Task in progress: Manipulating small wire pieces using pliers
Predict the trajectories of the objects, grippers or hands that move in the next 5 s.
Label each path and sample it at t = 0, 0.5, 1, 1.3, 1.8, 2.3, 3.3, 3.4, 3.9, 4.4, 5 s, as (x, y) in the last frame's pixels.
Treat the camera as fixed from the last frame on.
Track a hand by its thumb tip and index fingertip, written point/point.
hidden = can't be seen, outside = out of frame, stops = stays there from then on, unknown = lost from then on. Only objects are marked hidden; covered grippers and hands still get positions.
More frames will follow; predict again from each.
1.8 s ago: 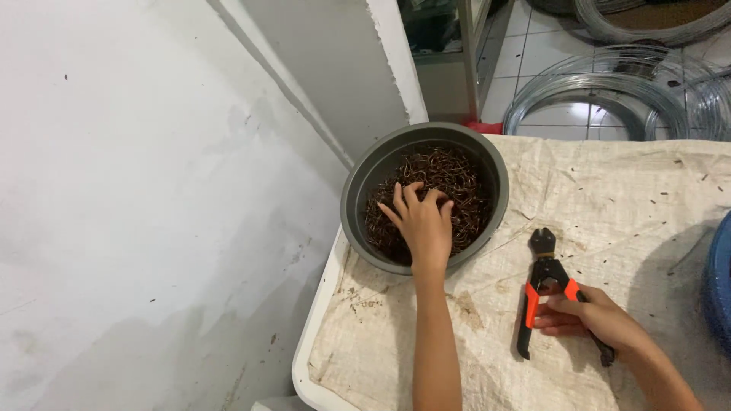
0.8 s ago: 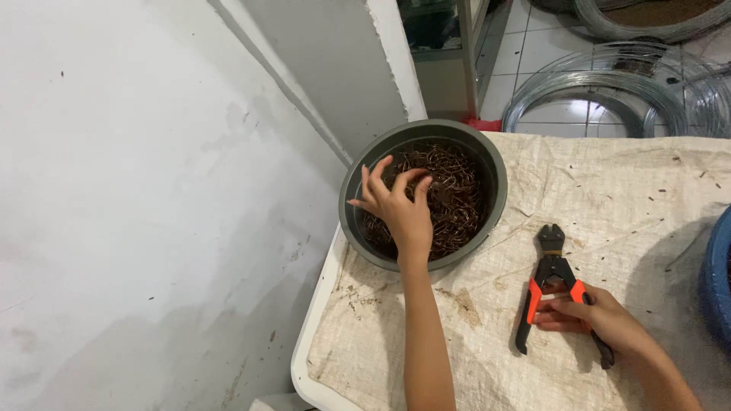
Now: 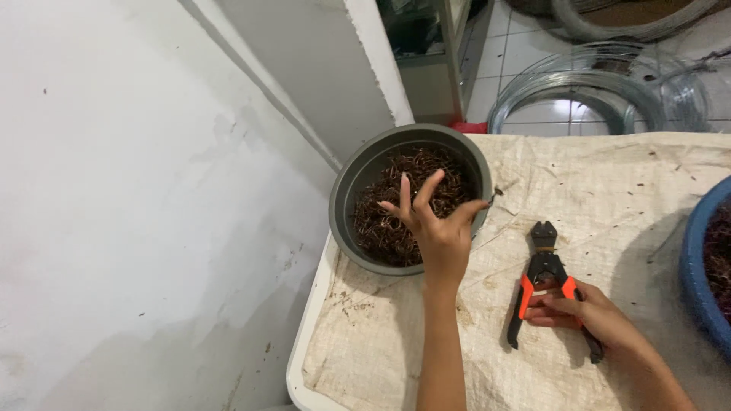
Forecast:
black and orange cutting pliers: (546, 272) (549, 273) (558, 272) (561, 273) (569, 267) (578, 271) (561, 284) (563, 284) stops
bent rusty wire piece with knot: (496, 195) (532, 204) (542, 202) (569, 202) (569, 204) (575, 210) (575, 235) (578, 237) (576, 240) (579, 243) (586, 247)
left hand: (472, 199)/(487, 203) (519, 214)/(520, 219) (544, 223)/(536, 225) (561, 221)/(561, 220) (552, 221)/(558, 218) (560, 229)/(562, 224) (566, 237)/(561, 236) (570, 238)/(566, 240) (571, 238)/(566, 242) (573, 241)/(568, 244) (568, 246)/(582, 243)
right hand: (544, 299)/(536, 290) (549, 300)/(539, 289) (557, 303)/(545, 283) (555, 303)/(544, 282) (558, 300)/(543, 274) (565, 305)/(563, 289) (575, 280)/(582, 264) (568, 278)/(570, 265) (577, 262)/(569, 250) (581, 258)/(575, 253) (590, 260)/(585, 257)

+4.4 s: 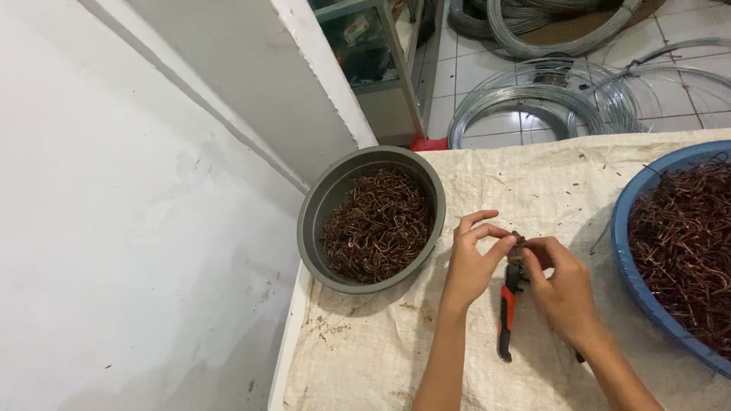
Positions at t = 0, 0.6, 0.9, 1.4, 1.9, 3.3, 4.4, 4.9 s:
black and orange cutting pliers: (517, 279) (519, 282) (520, 282) (520, 280) (527, 274) (546, 267) (549, 273) (540, 291)
bent rusty wire piece with knot: (520, 239) (527, 242) (526, 246) (508, 238) (485, 231) (498, 233) (503, 225) (513, 224)
left hand: (512, 237)/(510, 241) (510, 242)/(521, 238) (522, 246)/(530, 238) (505, 236)/(502, 235) (482, 228)/(482, 229) (489, 212)/(489, 213) (491, 202)/(489, 210) (509, 206)/(505, 220)
right hand: (525, 253)/(520, 249) (534, 253)/(531, 251) (533, 259)/(529, 268) (503, 304)/(553, 292) (517, 319)/(546, 245) (541, 299)/(520, 267) (532, 300)/(519, 281) (527, 313)/(518, 302)

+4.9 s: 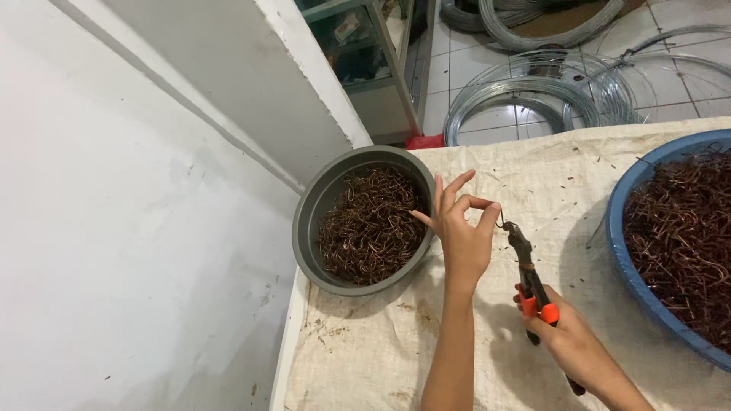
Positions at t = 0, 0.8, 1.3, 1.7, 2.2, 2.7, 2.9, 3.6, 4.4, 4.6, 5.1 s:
black and orange cutting pliers: (533, 289) (534, 288) (531, 287) (528, 286) (528, 286) (527, 286) (525, 286) (527, 286) (522, 281) stops

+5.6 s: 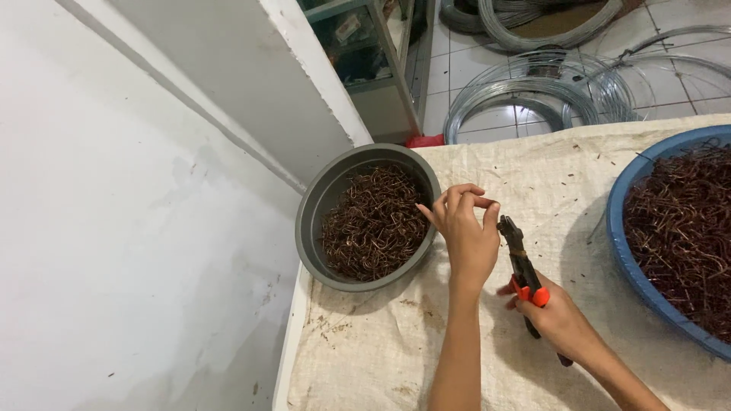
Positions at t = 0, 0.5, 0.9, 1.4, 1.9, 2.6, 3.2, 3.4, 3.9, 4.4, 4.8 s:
bent rusty wire piece with knot: (499, 223) (511, 224) (512, 222) (506, 211) (510, 211) (507, 212) (500, 212) (502, 213) (501, 216) (494, 217) (501, 213)
left hand: (496, 207)/(492, 211) (509, 208)/(503, 208) (508, 210)/(503, 208) (501, 209)/(501, 210) (508, 215)/(504, 208) (525, 235)/(519, 234) (556, 266)/(555, 271) (555, 266)/(561, 274) (551, 266)/(562, 272) (551, 267)/(549, 276) (560, 265)/(553, 273)
right hand: (523, 305)/(507, 292) (518, 303)/(524, 308) (519, 302)/(522, 300) (521, 295)/(527, 298) (524, 295)/(533, 302) (524, 297)/(532, 304) (529, 298)/(531, 307) (531, 297)/(537, 307) (529, 310)/(527, 299) (524, 307)/(527, 308) (533, 311)/(538, 314)

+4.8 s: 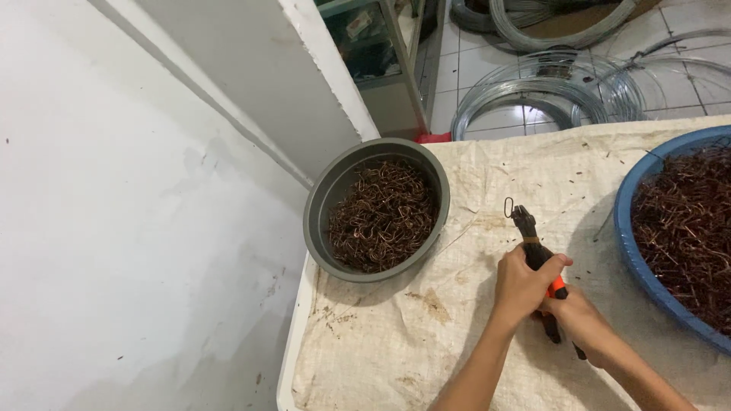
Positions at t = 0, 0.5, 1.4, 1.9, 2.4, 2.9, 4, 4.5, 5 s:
black and orange cutting pliers: (541, 268) (544, 267) (537, 276) (530, 282) (530, 280) (524, 232) (523, 259) stops
bent rusty wire piece with knot: (508, 208) (512, 207) (515, 228) (514, 232) (514, 229) (502, 180) (507, 195) (489, 200) (489, 206)
left hand: (565, 258)/(557, 266) (571, 260)/(554, 268) (523, 216)/(510, 235) (521, 224)/(504, 235) (520, 222)/(506, 231) (506, 183)/(497, 192) (506, 179)/(501, 199) (488, 181)/(488, 200) (492, 184)/(491, 202)
right hand: (537, 306)/(541, 308) (538, 301)/(543, 303) (524, 302)/(529, 310) (512, 307)/(520, 311) (507, 306)/(521, 311) (510, 254)/(510, 261) (560, 212)/(526, 220) (578, 196)/(525, 185) (562, 203)/(516, 196)

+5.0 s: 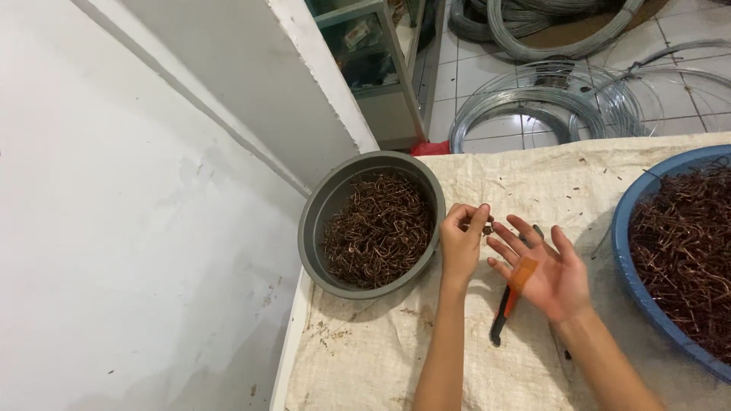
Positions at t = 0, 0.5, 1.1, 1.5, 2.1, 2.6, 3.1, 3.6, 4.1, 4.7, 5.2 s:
bent rusty wire piece with knot: (485, 226) (499, 233) (509, 238) (515, 239) hidden hidden hidden hidden hidden hidden hidden
small rusty wire piece: hidden hidden hidden hidden hidden hidden hidden (386, 220) (387, 229) (410, 242) (467, 233)
left hand: (488, 204)/(488, 221) (504, 213)/(496, 220) (514, 216)/(510, 218) (514, 231)/(509, 230) (648, 229)/(644, 216) (535, 248)/(532, 224) (390, 239)/(382, 231) (384, 217)/(381, 215) (379, 223)/(382, 232) (402, 237)/(401, 243) (462, 238)/(452, 237)
right hand: (559, 226)/(512, 217) (512, 243)/(503, 237) (524, 243)/(514, 241) (527, 243)/(519, 236) (524, 251)/(517, 248) (481, 250)/(476, 254) (454, 246)/(450, 239) (446, 246)/(440, 242) (439, 236)/(434, 231) (428, 238)/(430, 233) (483, 236)/(480, 232)

